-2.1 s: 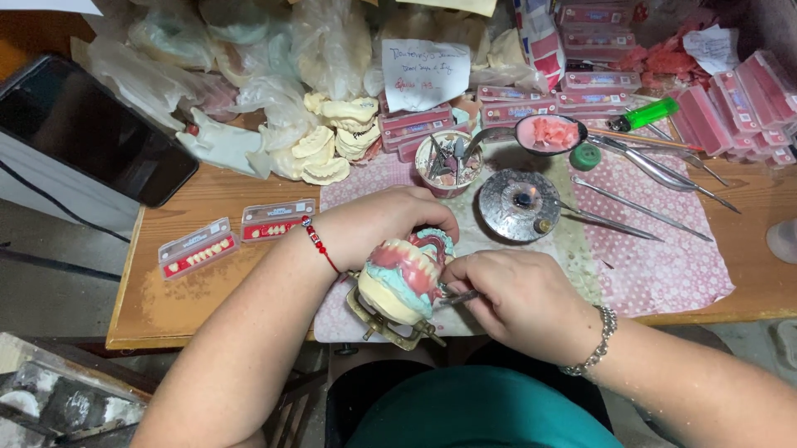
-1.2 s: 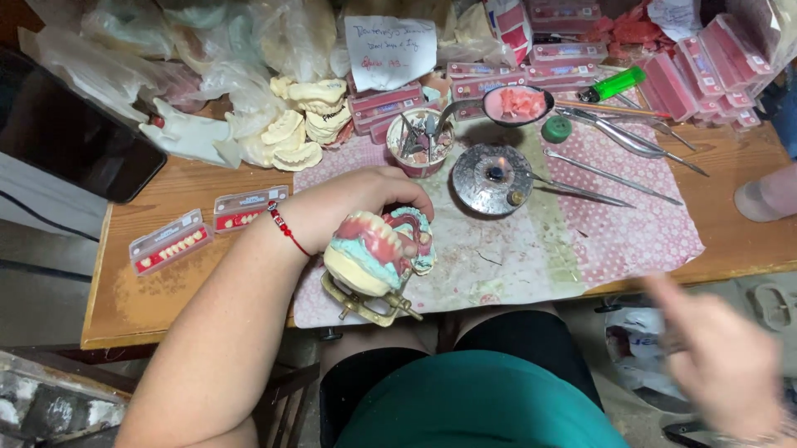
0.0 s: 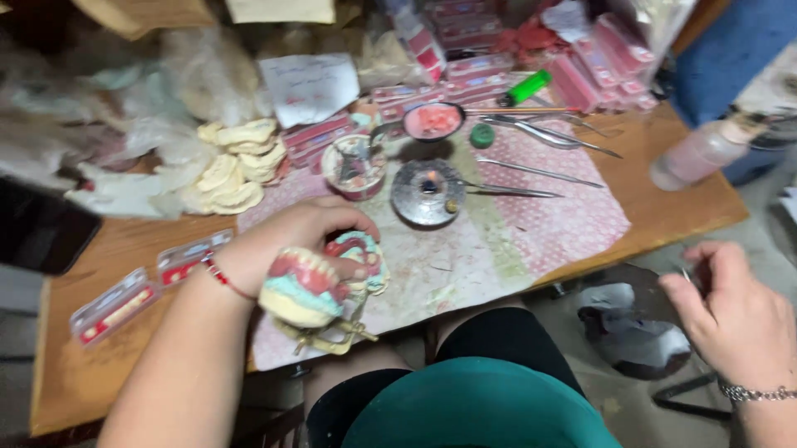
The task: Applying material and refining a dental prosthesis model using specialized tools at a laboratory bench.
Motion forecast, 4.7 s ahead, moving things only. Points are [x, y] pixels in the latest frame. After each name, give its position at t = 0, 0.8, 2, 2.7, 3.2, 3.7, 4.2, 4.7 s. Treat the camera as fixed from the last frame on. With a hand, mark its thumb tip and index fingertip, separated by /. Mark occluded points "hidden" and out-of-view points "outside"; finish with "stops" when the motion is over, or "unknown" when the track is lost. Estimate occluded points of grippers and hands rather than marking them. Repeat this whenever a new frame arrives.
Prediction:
denture model on brass articulator: [319, 289] [330, 289] [332, 292] [335, 292] [328, 286] [291, 293] [199, 345] outside
flat metal scalpel: [686, 275] [575, 213] stops
left hand: [371, 274]/[376, 247] [346, 265]/[369, 242] [360, 267]/[373, 238] [358, 266]/[374, 242] [321, 241]/[362, 217] [323, 382]/[256, 263] [192, 334]/[106, 326] outside
right hand: [670, 280]/[695, 257] [392, 283]/[374, 261] [376, 286]/[369, 270] [371, 276]/[367, 271] [389, 273]/[389, 266] [391, 301]/[402, 289] [405, 335]/[402, 263] outside

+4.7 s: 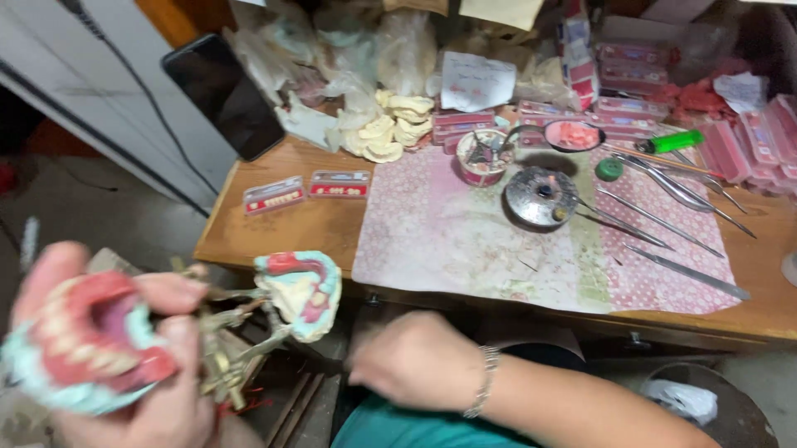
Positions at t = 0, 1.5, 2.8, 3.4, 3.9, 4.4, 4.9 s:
denture model on brass articulator: [174, 330] [474, 268] [459, 220] [460, 210] [434, 206] stops
clear case of denture teeth on red strip: [274, 195] [274, 195] [274, 195] [274, 195] [277, 197] [280, 225] [292, 218]
left hand: [183, 311]/[57, 254] [451, 235]/[453, 221] [458, 180]/[471, 170] [430, 204]/[447, 183] [252, 204]/[259, 198] [263, 231]/[262, 236] [271, 224]/[262, 231]
right hand: [349, 376]/[369, 374] [481, 324]/[475, 274] [439, 261]/[495, 166] [447, 255]/[490, 158] [326, 306]/[314, 252] [285, 300]/[284, 223] [281, 295]/[294, 214]

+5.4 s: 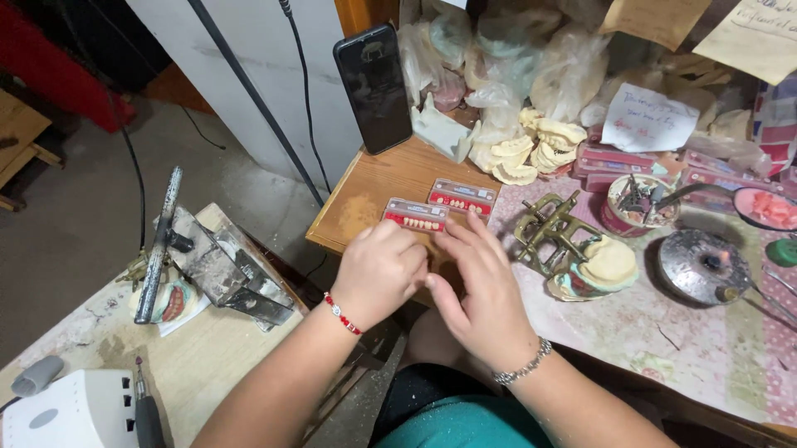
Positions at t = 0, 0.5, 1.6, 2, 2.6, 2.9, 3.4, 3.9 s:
left hand: [426, 261]/[416, 261] [416, 94]/[333, 24] [358, 215]/[370, 225] [365, 269]/[373, 236] [422, 258]/[420, 258] [417, 346]/[421, 334] [300, 437]/[300, 434] [172, 447]/[177, 442]
right hand: [426, 278]/[433, 234] [465, 294]/[460, 277] [473, 297]/[466, 280] [471, 288]/[468, 268] [469, 287]/[463, 272] [443, 319]/[426, 319] [331, 410]/[340, 422] [247, 445]/[222, 415]

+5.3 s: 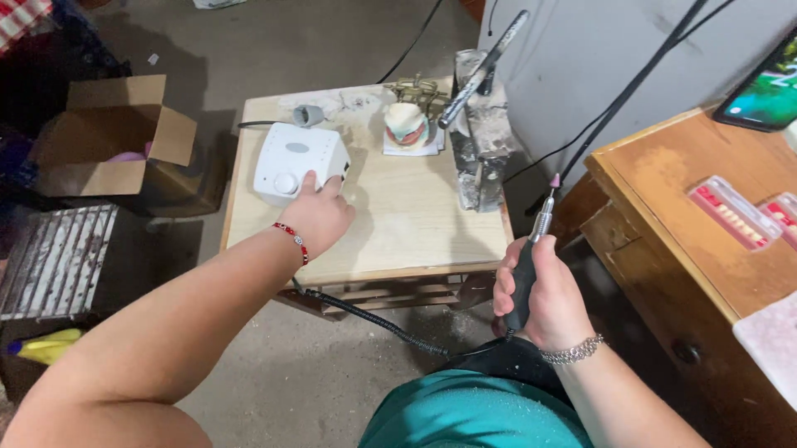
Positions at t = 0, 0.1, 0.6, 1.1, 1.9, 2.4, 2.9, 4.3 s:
single artificial tooth: hidden hidden [498, 286] [503, 279] [509, 283] [509, 285] [513, 284] [517, 292]
dental rotary handpiece with pink bur: [528, 264] [533, 269] [543, 290] [537, 281] [529, 297] stops
left hand: [336, 215]/[338, 215] [336, 215]/[337, 215] [498, 286]/[497, 276] [505, 280]/[504, 271] [514, 284]/[508, 278] [513, 289]/[506, 282] [518, 290]/[512, 283] [518, 288]/[515, 288]
right hand: [549, 234]/[505, 260] [558, 238]/[511, 270] [517, 286]/[507, 294] [524, 289]/[516, 286] [502, 294]/[525, 312] [502, 295]/[523, 312] [506, 296]/[528, 313] [509, 300]/[534, 310]

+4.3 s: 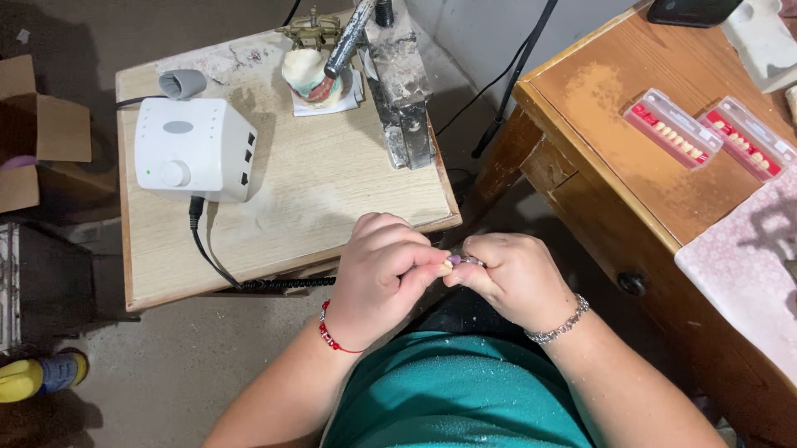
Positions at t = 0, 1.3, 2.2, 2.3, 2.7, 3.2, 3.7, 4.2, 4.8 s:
right hand: [443, 270]/[475, 273] [446, 261]/[470, 279] [449, 259]/[470, 271] [451, 254]/[470, 275] [452, 254]/[463, 280] [446, 260]/[470, 273] [447, 263]/[472, 279] [449, 264]/[472, 276] [445, 270]/[476, 267]

